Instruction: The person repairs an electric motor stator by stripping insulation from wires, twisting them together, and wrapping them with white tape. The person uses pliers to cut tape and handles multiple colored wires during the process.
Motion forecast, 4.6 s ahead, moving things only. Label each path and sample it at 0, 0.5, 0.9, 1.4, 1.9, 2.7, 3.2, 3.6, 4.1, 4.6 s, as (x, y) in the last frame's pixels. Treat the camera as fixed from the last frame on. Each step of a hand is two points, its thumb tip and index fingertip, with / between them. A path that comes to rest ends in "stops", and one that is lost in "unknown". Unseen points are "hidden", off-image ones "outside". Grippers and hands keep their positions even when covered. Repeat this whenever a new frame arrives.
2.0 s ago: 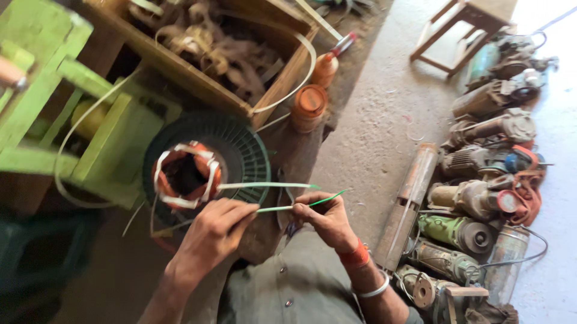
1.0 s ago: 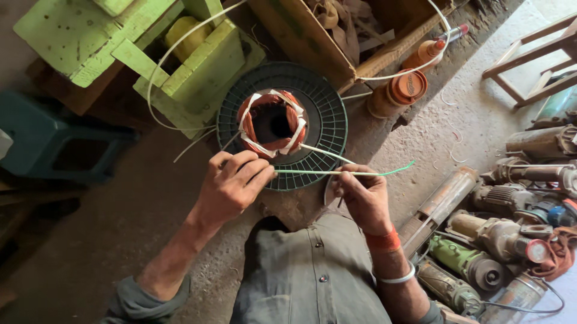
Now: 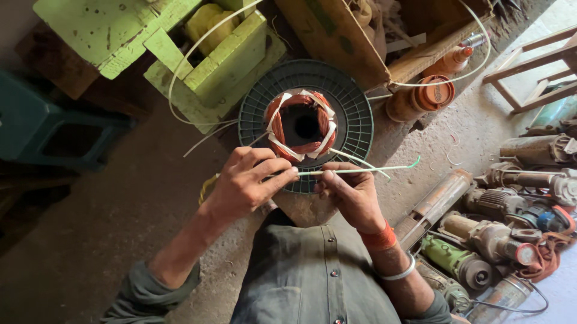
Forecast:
white-sleeved wire with yellow and green ends: (308, 173) (304, 171) (305, 172) (300, 177) (300, 174) (299, 171) (297, 169) stops
left hand: (281, 191)/(295, 170) (280, 184)/(292, 167) (281, 179)/(290, 168) (276, 187)/(287, 170) (270, 192)/(288, 169) (287, 175)/(289, 165) (289, 169)/(285, 163) stops
right hand: (330, 174)/(323, 167) (316, 174)/(307, 168) (327, 192)/(332, 180) (320, 187)/(318, 174) (317, 184)/(315, 173) (315, 176)/(311, 169) (314, 175)/(309, 167) (312, 171)/(310, 166) stops

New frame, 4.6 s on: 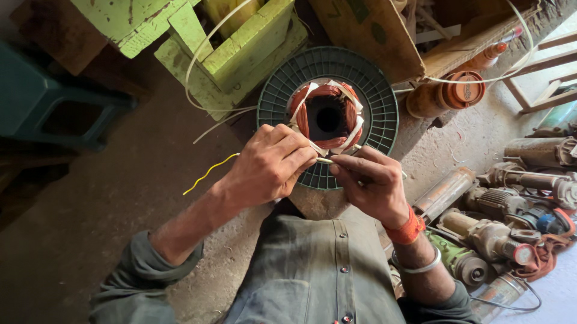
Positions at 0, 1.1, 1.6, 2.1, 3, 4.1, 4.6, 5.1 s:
white-sleeved wire with yellow and green ends: (323, 160) (320, 161) (321, 164) (317, 165) (318, 165) (330, 163) (356, 161) (364, 157)
left hand: (315, 163)/(314, 154) (295, 161)/(312, 150) (293, 165)/(314, 154) (287, 166)/(310, 156) (308, 170)/(302, 148) (316, 150)/(312, 130) (325, 141)/(322, 114) (332, 143)/(323, 118)
right hand: (334, 168)/(334, 157) (331, 174)/(333, 163) (330, 179)/(333, 171) (325, 178)/(324, 168) (329, 175)/(331, 164) (361, 193)/(357, 176) (406, 153)/(410, 133) (390, 126)/(402, 100)

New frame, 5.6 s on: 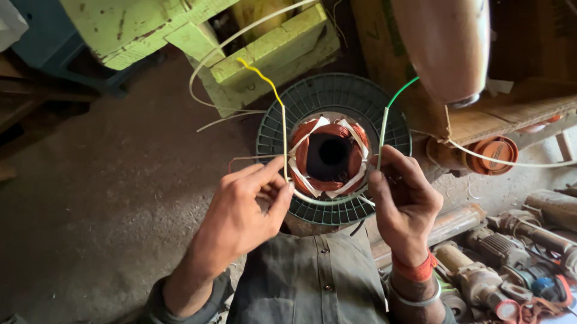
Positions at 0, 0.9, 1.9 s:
white-sleeved wire with yellow and green ends: (326, 202) (327, 208) (315, 210)
left hand: (292, 183)/(290, 149) (300, 194)/(287, 156) (292, 189)/(290, 143)
right hand: (374, 174)/(384, 150) (371, 171)/(370, 142) (369, 182)/(377, 154)

